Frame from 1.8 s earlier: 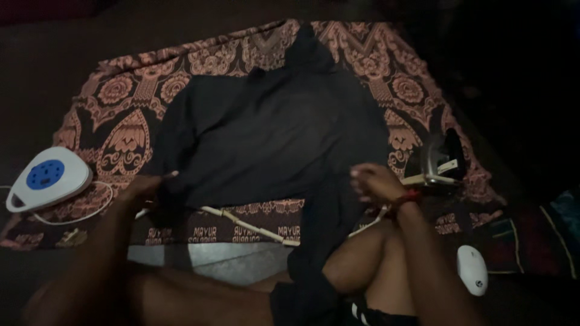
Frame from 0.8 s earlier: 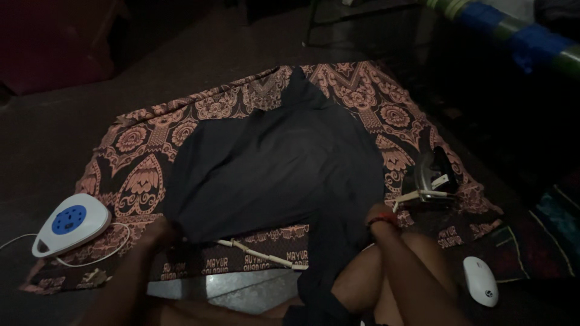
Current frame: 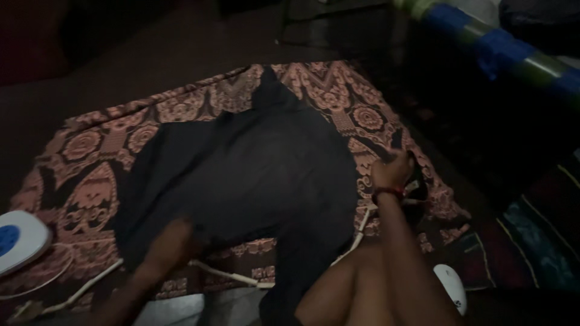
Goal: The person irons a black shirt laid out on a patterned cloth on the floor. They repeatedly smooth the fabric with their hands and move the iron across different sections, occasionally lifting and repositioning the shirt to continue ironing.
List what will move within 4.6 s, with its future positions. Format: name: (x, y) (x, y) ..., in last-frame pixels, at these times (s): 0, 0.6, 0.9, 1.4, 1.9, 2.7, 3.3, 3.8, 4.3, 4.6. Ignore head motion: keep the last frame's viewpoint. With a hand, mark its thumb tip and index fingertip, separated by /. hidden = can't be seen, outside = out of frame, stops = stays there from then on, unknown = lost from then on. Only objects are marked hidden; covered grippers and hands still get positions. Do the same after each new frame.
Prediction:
steel clothes iron with black handle: (406, 177) (404, 177) (401, 169) (330, 182) (312, 193) (307, 188) (314, 176) (356, 171) (364, 178) (369, 184)
left hand: (202, 241)/(203, 235) (290, 246)/(281, 235) (294, 252)/(283, 237) (292, 242)/(289, 233) (292, 239)/(293, 233) (285, 233)/(285, 235) (284, 235)/(285, 230) (290, 230)/(291, 233) stops
right hand: (380, 161)/(392, 151) (402, 162)/(415, 166) (398, 164)/(406, 150) (337, 177)/(331, 161) (305, 181)/(307, 172) (304, 178)/(308, 173) (313, 166)/(320, 163) (393, 147)/(373, 153) (402, 152)/(375, 149) (391, 155)/(367, 156)

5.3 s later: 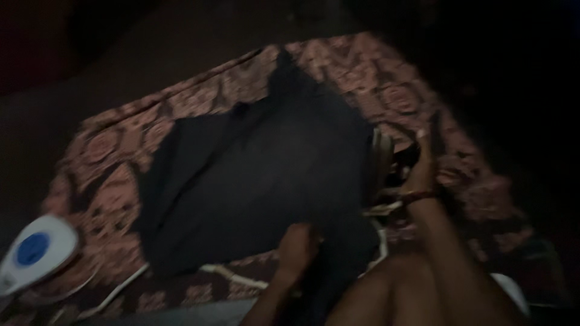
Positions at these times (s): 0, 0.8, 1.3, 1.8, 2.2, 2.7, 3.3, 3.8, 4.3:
steel clothes iron with black handle: (390, 165) (338, 184) (336, 177) (321, 185) (332, 170) (307, 179) (339, 164) (362, 181) (368, 172)
left hand: (314, 236)/(317, 235) (261, 213)/(250, 208) (213, 218)/(186, 202) (214, 213)/(187, 200) (232, 211)/(208, 193) (232, 211)/(208, 195) (232, 210)/(208, 192) stops
right hand: (425, 132)/(406, 148) (330, 170)/(346, 167) (338, 168)/(345, 161) (322, 172)/(321, 161) (330, 156)/(336, 145) (308, 166)/(303, 154) (343, 149)/(347, 139) (368, 169)/(369, 155) (373, 157)/(378, 144)

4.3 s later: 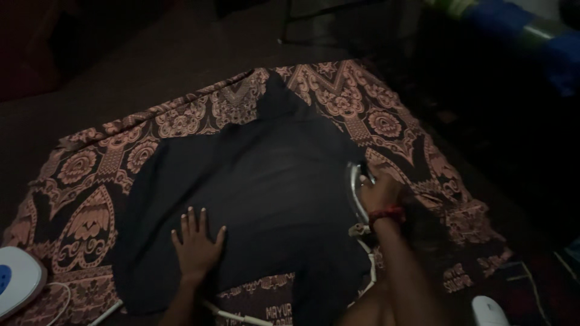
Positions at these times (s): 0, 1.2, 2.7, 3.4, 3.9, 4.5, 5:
steel clothes iron with black handle: (361, 191) (360, 185) (316, 203) (303, 207) (299, 247) (308, 227) (307, 235)
black shirt: (245, 201) (245, 201) (245, 201) (245, 201) (245, 201) (255, 202) (258, 199)
left hand: (223, 229)/(200, 209) (223, 229)/(201, 211) (223, 227)/(200, 211) (224, 225)/(200, 210) (223, 223)/(201, 207) (307, 285)/(290, 295) (309, 295)/(298, 288)
right hand: (365, 176)/(369, 163) (362, 171)/(369, 161) (310, 190)/(313, 179) (299, 190)/(302, 185) (296, 243)/(290, 231) (302, 218)/(302, 206) (301, 225)/(299, 212)

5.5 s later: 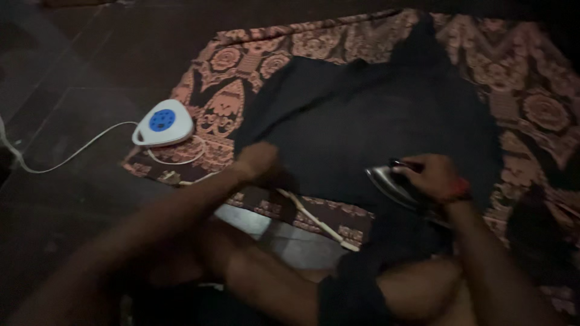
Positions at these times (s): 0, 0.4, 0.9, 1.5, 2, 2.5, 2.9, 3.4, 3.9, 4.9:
steel clothes iron with black handle: (399, 186) (388, 177) (381, 175) (353, 166) (336, 173) (327, 164) (311, 158) (285, 163) (283, 163) (280, 166)
left hand: (279, 169)/(268, 167) (259, 158)/(245, 155) (254, 145)/(245, 142) (257, 154)/(246, 159) (247, 146)/(239, 143) (255, 143)/(259, 138) (250, 134)/(253, 135) (249, 137)/(251, 133) (243, 146)/(241, 151) (255, 172)/(254, 181)
right hand: (397, 169)/(399, 160) (390, 164)/(391, 156) (384, 161)/(385, 155) (354, 153)/(358, 146) (336, 160)/(339, 149) (325, 149)/(333, 143) (308, 142)/(318, 136) (281, 148)/(288, 140) (278, 145)/(285, 138) (274, 154)/(278, 146)

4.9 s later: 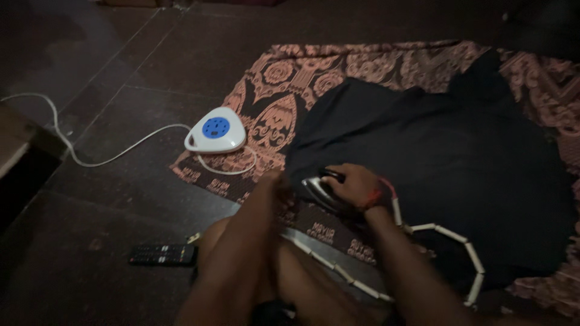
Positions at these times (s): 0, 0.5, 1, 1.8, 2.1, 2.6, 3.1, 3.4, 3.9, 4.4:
steel clothes iron with black handle: (328, 191) (329, 193) (326, 185) (444, 202) (495, 215) (481, 218) (471, 205) (475, 200) (476, 197) (510, 210)
black shirt: (426, 168) (417, 161) (416, 161) (425, 166) stops
left hand: (293, 190)/(290, 199) (293, 190)/(288, 199) (289, 188)/(284, 199) (290, 190)/(288, 198) (296, 172)/(292, 168) (373, 183)/(364, 155) (372, 177)/(361, 154) (372, 176)/(362, 151) stops
right hand: (324, 178)/(327, 169) (326, 186)/(329, 172) (320, 170)/(328, 160) (453, 178)/(460, 182) (504, 193)/(511, 192) (486, 197)/(494, 185) (474, 186)/(481, 172) (481, 179)/(487, 168) (481, 176)/(489, 164) (525, 192)/(534, 182)

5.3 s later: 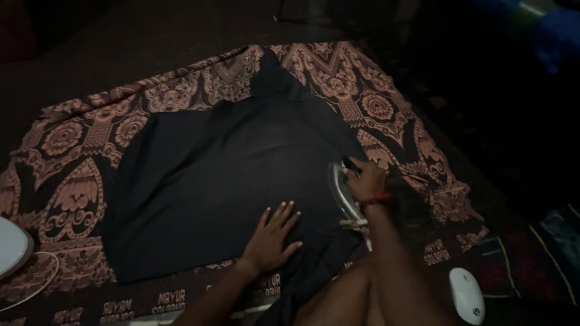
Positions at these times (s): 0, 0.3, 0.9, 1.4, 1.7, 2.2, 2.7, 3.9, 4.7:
steel clothes iron with black handle: (345, 188) (353, 182) (349, 175) (345, 163) (341, 164) (349, 168) (359, 182) (302, 215) (285, 202)
black shirt: (236, 181) (236, 181) (236, 181) (236, 181) (236, 181) (236, 181) (236, 181) (236, 181) (263, 175)
left hand: (301, 243)/(297, 212) (300, 244)/(296, 215) (245, 209)/(233, 194) (247, 210)/(234, 196) (247, 210)/(236, 197) (247, 209)/(236, 195) (280, 232)/(275, 210) (260, 287)/(271, 268) (140, 216)/(120, 202)
right hand: (348, 171)/(352, 158) (357, 161)/(363, 150) (348, 154)/(351, 145) (345, 143)/(353, 135) (339, 144)/(344, 135) (351, 148)/(360, 138) (362, 164)/(372, 152) (296, 201)/(294, 186) (284, 194)/(287, 183)

